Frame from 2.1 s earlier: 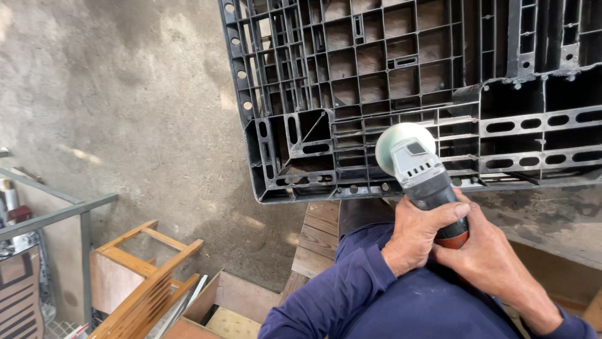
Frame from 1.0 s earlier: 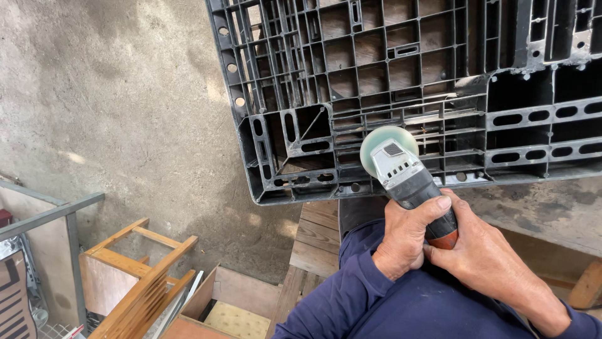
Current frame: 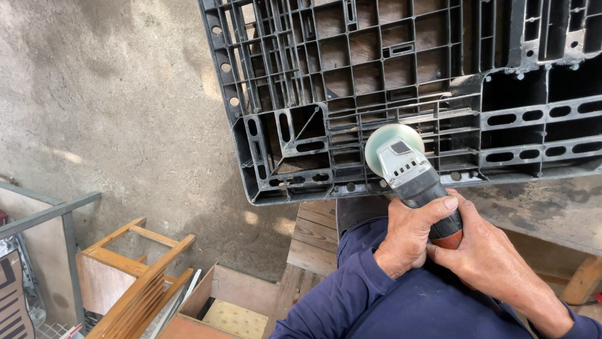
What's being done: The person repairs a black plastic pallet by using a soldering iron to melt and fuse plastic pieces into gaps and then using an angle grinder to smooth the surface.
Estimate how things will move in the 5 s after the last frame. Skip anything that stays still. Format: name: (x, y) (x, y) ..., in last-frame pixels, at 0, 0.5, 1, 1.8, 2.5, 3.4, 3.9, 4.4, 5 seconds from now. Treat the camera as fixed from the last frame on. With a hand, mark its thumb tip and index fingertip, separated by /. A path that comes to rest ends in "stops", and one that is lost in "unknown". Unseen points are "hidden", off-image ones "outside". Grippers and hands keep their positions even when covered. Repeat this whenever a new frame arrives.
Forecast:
angle grinder: (416, 185) (419, 186) (429, 187) (409, 193) (417, 194) (441, 199) (396, 200) (409, 203) (425, 206)
left hand: (450, 201)/(448, 194) (454, 205)/(450, 195) (466, 206)/(462, 198) (443, 208)/(440, 202) (451, 211)/(448, 202) (477, 219)/(473, 212) (429, 217)/(427, 207) (443, 220)/(439, 212) (462, 225)/(462, 218)
right hand: (431, 249)/(453, 193) (424, 247)/(452, 189) (438, 251)/(464, 200) (422, 254)/(447, 197) (427, 255)/(452, 205) (448, 260)/(476, 221) (418, 264)/(432, 203) (423, 264)/(445, 207) (435, 267)/(458, 217)

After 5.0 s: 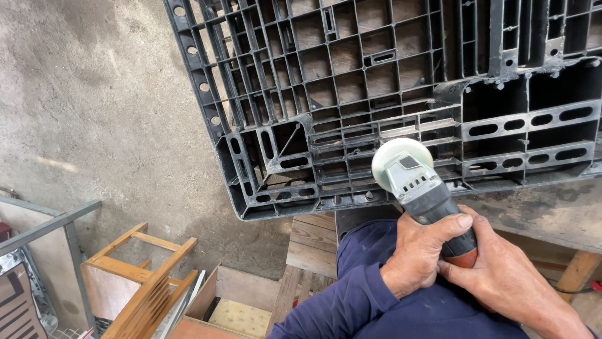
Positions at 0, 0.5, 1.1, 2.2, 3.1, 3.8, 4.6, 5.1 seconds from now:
angle grinder: (425, 201) (439, 200) (403, 200) (417, 199) (432, 200) (419, 218) (423, 218) (394, 201)
left hand: (463, 220)/(464, 213) (482, 223)/(479, 216) (437, 216)/(435, 210) (452, 214)/(448, 205) (474, 227)/(474, 220) (455, 238)/(451, 228) (459, 235)/(456, 223) (425, 217)/(425, 208)
right hand: (437, 263)/(460, 210) (444, 263)/(472, 214) (422, 262)/(446, 205) (434, 262)/(454, 207) (443, 265)/(467, 207) (438, 281)/(453, 222) (437, 276)/(452, 217) (414, 260)/(427, 203)

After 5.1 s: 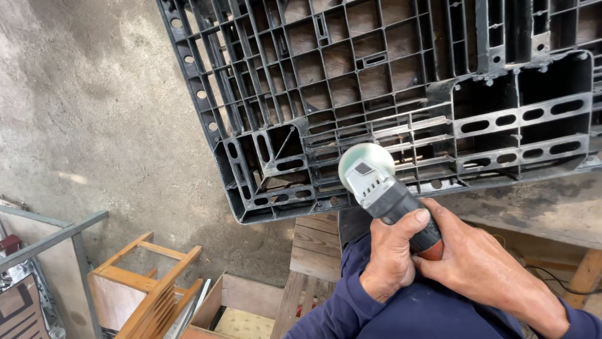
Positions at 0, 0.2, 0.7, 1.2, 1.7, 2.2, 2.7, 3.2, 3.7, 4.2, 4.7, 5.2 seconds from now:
angle grinder: (389, 200) (421, 198) outside (556, 164) outside outside outside outside outside outside outside outside
left hand: (420, 215)/(420, 205) (456, 219)/(452, 207) outside outside/(598, 184) outside outside outside outside outside outside outside outside
right hand: (411, 259)/(424, 201) (439, 263)/(454, 202) (565, 283)/outside (552, 239)/(583, 173) outside outside outside outside outside outside outside outside

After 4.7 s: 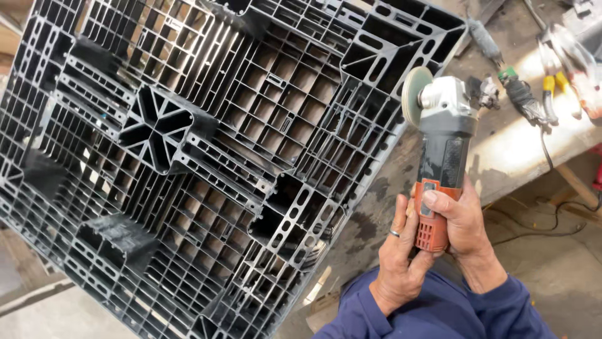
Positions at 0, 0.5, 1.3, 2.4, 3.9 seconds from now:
angle grinder: (442, 151) (442, 207) (523, 243) outside outside
left hand: (432, 245)/(413, 204) (408, 275)/(418, 226) outside/(581, 294) outside outside
right hand: (429, 194)/(426, 175) (418, 251)/(440, 220) (513, 293)/(529, 238) outside outside

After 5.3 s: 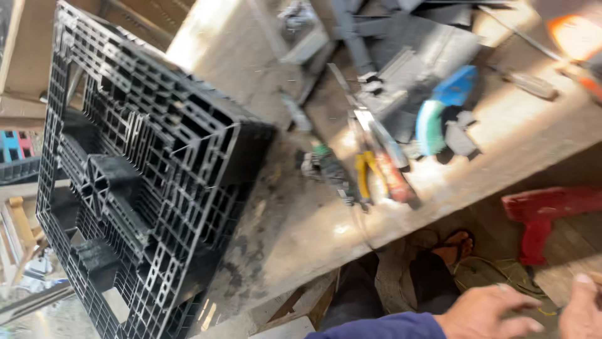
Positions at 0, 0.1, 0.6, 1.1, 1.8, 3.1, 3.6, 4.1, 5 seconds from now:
black plastic pallet: (132, 179) (132, 179) (99, 209) (113, 215) (200, 232) (241, 242) (251, 239) (243, 236) (219, 261)
soldering iron with green and black handle: (321, 151) (321, 151) (363, 132) (361, 150) (289, 193) hidden hidden (273, 221) (273, 259)
left hand: (534, 325)/(531, 303) (470, 279)/(468, 264) (246, 177)/(227, 162) (256, 156)/(233, 139) (283, 227)/(276, 211) (260, 255)/(267, 247) (264, 259)/(279, 247) (256, 280)/(263, 276) (211, 315)/(196, 325)
right hand: (590, 285)/(588, 282) (500, 226)/(500, 218) (352, 153)/(363, 136) (345, 176)/(353, 154) (277, 216)/(279, 194) (294, 243)/(303, 233) unknown

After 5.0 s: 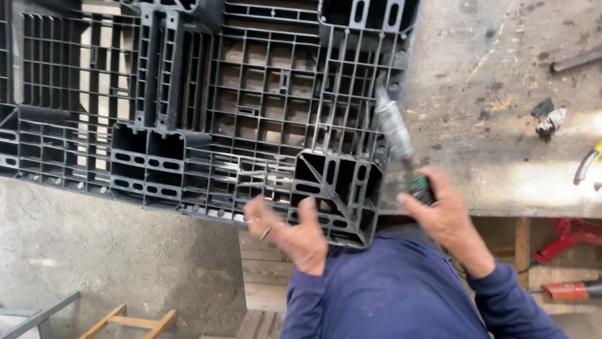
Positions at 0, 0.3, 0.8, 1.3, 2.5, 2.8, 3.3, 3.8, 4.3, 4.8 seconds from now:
black plastic pallet: (207, 104) (209, 102) (240, 108) (245, 124) stops
soldering iron with green and black handle: (412, 177) (472, 169) (456, 162) (435, 209) (376, 179) (377, 179) (376, 177) (420, 197) (400, 182) (405, 180)
left hand: (308, 198)/(260, 195) (408, 164)/(367, 140) (374, 175)/(356, 152) (319, 123)/(312, 108) (315, 81)/(292, 68) (325, 88)/(295, 69) (324, 85)/(295, 67) (311, 81)/(296, 68) stops
right hand: (402, 198)/(412, 176) (462, 190)/(475, 169) (453, 184)/(460, 160) (443, 217)/(444, 219) (390, 175)/(370, 200) (391, 176)/(372, 199) (389, 175)/(371, 198) (416, 205)/(419, 203) (403, 205)/(405, 165) (408, 203)/(413, 164)

